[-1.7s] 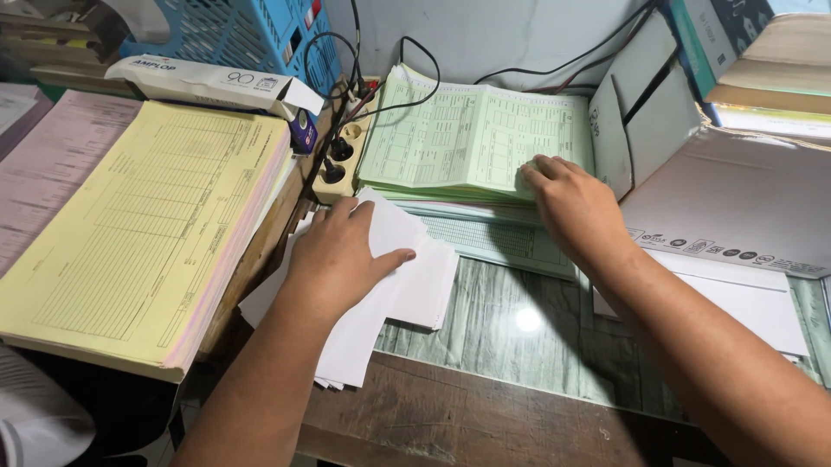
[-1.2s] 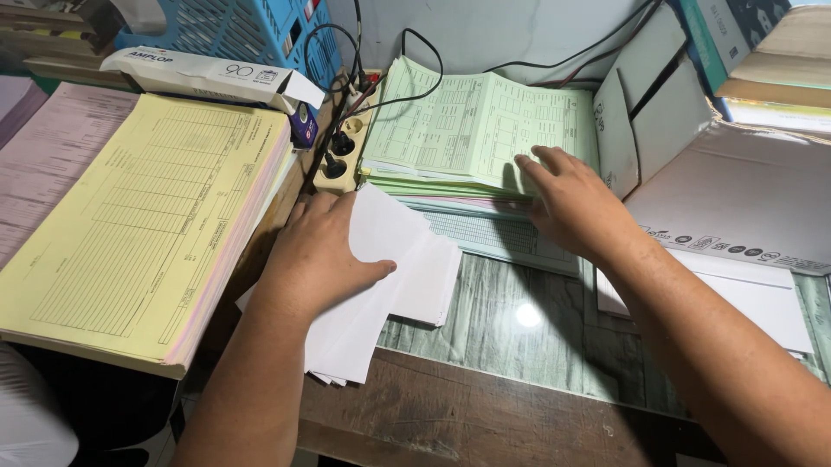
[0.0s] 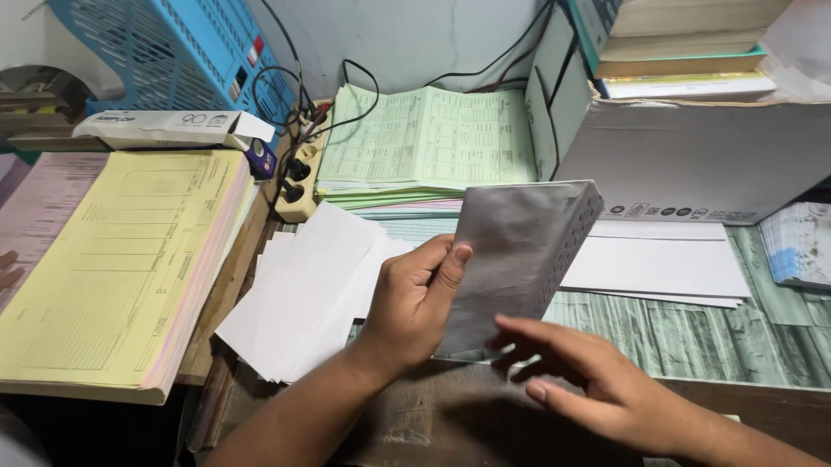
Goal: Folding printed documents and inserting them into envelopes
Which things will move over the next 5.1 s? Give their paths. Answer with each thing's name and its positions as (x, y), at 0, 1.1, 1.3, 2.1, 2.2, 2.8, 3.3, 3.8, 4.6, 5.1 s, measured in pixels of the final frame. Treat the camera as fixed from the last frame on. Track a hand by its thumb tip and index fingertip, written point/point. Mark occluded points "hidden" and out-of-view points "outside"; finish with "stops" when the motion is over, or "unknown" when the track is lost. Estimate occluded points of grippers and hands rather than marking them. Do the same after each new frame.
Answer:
white envelope: (509, 266) (500, 299) (495, 305) (492, 294) (490, 298) (496, 291) (539, 303) (543, 296) (625, 265) (636, 260)
light blue printed form: hidden hidden hidden (528, 325) (530, 326) (591, 270) (495, 281) stops
left hand: (460, 251)/(460, 277) (492, 270)/(450, 221) (529, 319)/(441, 214) (511, 304)/(448, 225) (482, 271)/(450, 229) (459, 257)/(471, 253) (487, 266)/(491, 264) (482, 264)/(490, 262) (473, 262)/(489, 260) (477, 269)/(492, 265)
right hand: (533, 381)/(496, 321) (541, 317)/(526, 298) (540, 331)/(512, 302) (539, 309)/(533, 287) (538, 311)/(534, 288) (611, 280)/(611, 269) (576, 288)/(585, 246) (559, 305)/(554, 287) (617, 267)/(614, 226) (597, 297)/(587, 244)

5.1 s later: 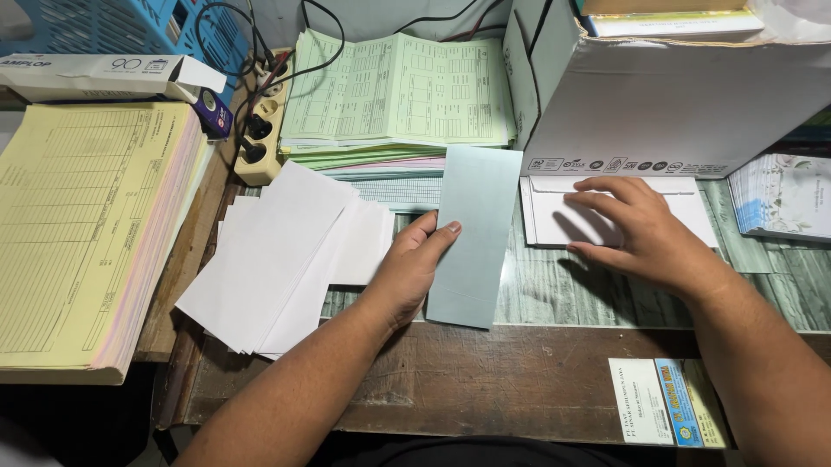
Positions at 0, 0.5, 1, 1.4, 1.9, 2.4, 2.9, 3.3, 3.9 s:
light blue printed form: (473, 237) (496, 249) (509, 274) (505, 271) (528, 230) (537, 215) (506, 336) (518, 337) (519, 339)
left hand: (457, 225)/(472, 221) (483, 245)/(479, 220) (511, 269)/(490, 225) (491, 273)/(494, 245) (465, 255)/(475, 239) (424, 223)/(393, 245) (402, 320)/(394, 222) (511, 386)/(524, 335) (514, 403)/(534, 337)
right hand: (576, 251)/(567, 198) (531, 268)/(524, 225) (522, 288)/(523, 243) (526, 279)/(523, 244) (595, 236)/(595, 218) (671, 235)/(685, 176) (636, 345)/(593, 304) (610, 345)/(587, 318) (523, 384)/(519, 296)

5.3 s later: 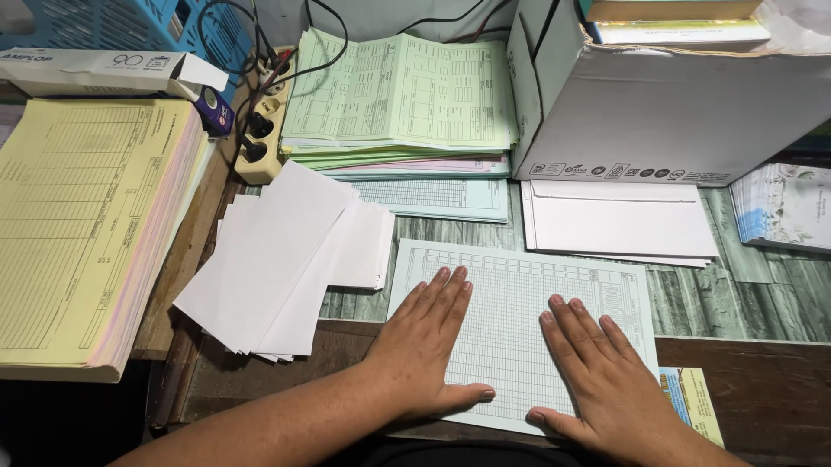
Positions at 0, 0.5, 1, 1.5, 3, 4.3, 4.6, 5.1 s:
light blue printed form: (519, 337) (521, 335) (520, 349) (511, 296) (398, 142) (396, 88) stops
white envelope: (266, 254) (266, 254) (266, 254) (266, 254) (266, 254) (246, 174) (343, 151) (429, 180)
left hand: (493, 396)/(470, 283) (479, 450)/(484, 314) (449, 457)/(480, 369) (370, 291)/(398, 253) (328, 192)/(314, 170) (243, 183)/(245, 212) (314, 186)/(315, 231) (418, 194)/(424, 217)
right hand: (531, 414)/(543, 317) (579, 448)/(562, 320) (603, 421)/(557, 383) (619, 258)/(592, 233) (496, 150)/(478, 135) (474, 236)/(452, 200) (473, 323)/(431, 277) (465, 286)/(460, 203)

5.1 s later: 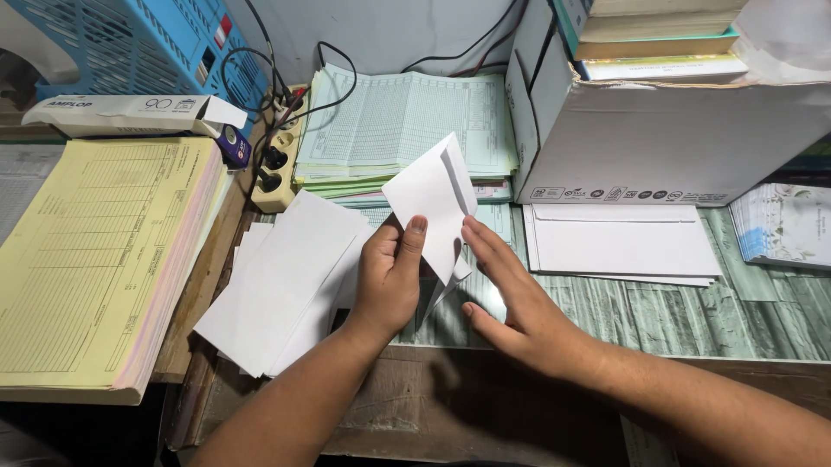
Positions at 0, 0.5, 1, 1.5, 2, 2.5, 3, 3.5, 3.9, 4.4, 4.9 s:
white envelope: (431, 208) (452, 214) (440, 205) (454, 208) (452, 196) (442, 207) (423, 215) (447, 245) (455, 258) (445, 264) (430, 253)
white printed form: hidden hidden hidden hidden hidden hidden hidden hidden hidden (479, 242) (504, 219)
left hand: (421, 220)/(428, 241) (449, 227)/(450, 258) (458, 239)/(445, 220) (444, 232)/(447, 216) (433, 233)/(440, 224) (441, 224)/(443, 219) (445, 245)/(453, 243) (442, 242)/(438, 226) (481, 268)/(395, 186) (469, 262)/(402, 193) (458, 244)/(394, 191)
right hand: (467, 306)/(461, 227) (463, 291)/(460, 213) (468, 281)/(468, 211) (458, 289)/(451, 217) (465, 283)/(464, 205) (456, 294)/(446, 227) (460, 290)/(453, 224) (498, 252)/(482, 208) (491, 266)/(468, 257) (491, 260)/(478, 245) (541, 211)/(542, 200)

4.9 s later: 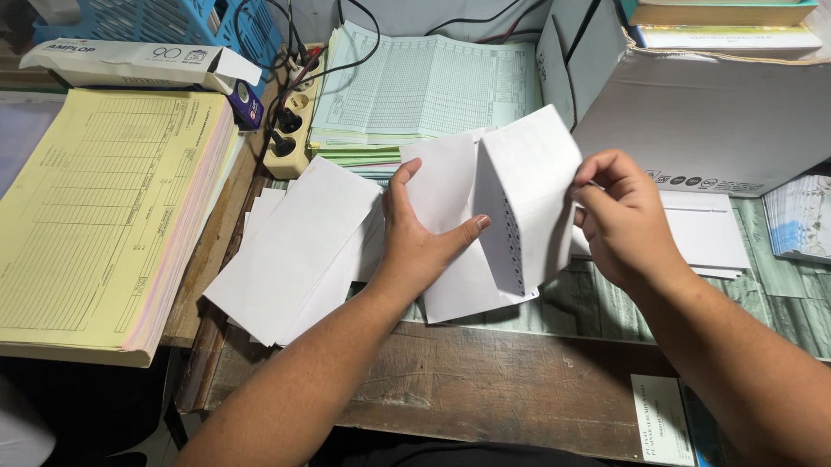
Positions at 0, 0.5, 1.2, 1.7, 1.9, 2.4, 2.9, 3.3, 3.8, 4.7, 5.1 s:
white envelope: (461, 227) (503, 266) (504, 248) (658, 234) (651, 229) (642, 229) (662, 223) stops
white printed form: (532, 197) (473, 227) (462, 217) (465, 225) (472, 231) (480, 241) (502, 242) (507, 242) (521, 265) (548, 260) (553, 349)
left hand: (486, 221)/(419, 161) (432, 184)/(465, 197) (445, 187)/(453, 200) (450, 197)/(465, 190) (459, 202)/(472, 198) (470, 208)/(485, 211) (485, 230)/(489, 211) (494, 231)/(485, 212) (522, 256)/(508, 215) (450, 226)/(464, 203) (453, 285)/(453, 226)
right hand: (573, 191)/(576, 179) (523, 235)/(497, 206) (540, 208)/(513, 218) (682, 196)/(662, 168) (666, 201)/(644, 182) (651, 270)/(654, 240) (571, 259)/(570, 246) (535, 250)/(525, 224) (512, 274)/(530, 253) (638, 273)/(617, 222) (638, 366)/(622, 291)

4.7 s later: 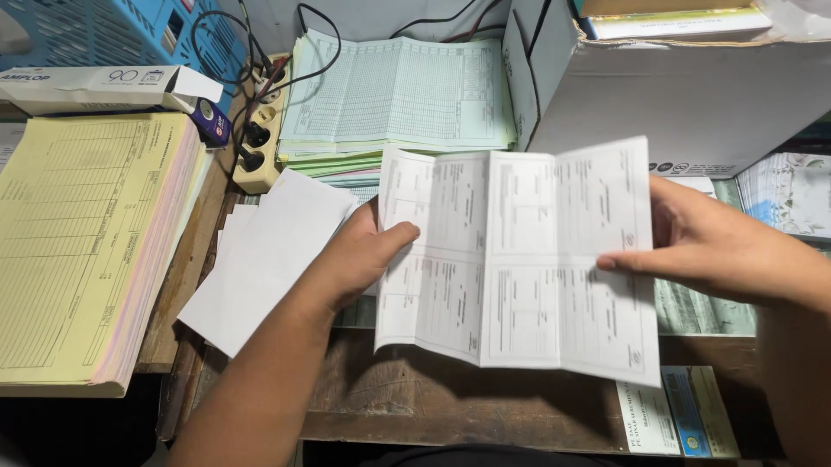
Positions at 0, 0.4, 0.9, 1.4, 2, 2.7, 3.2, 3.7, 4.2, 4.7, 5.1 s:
white printed form: (515, 259) (529, 348) (532, 345) (531, 349) (526, 347) (521, 339) (520, 339) (522, 338) (521, 337) stops
left hand: (414, 233)/(430, 208) (426, 290)/(423, 231) (536, 424)/(542, 341) (521, 420)/(544, 339) (515, 420)/(536, 332) (506, 394)/(515, 295) (505, 407)/(519, 284) (506, 408)/(518, 283) (506, 406)/(520, 285) (498, 381)/(470, 266) (497, 375)/(452, 284)
right hand: (605, 268)/(584, 216) (614, 359)/(596, 283) (615, 349)/(648, 224) (604, 362)/(555, 321) (550, 359)/(538, 296) (542, 385)/(551, 298) (538, 394)/(511, 364) (538, 372)/(516, 339) (540, 412)/(518, 369) (555, 387)/(562, 294) (552, 393)/(570, 305)

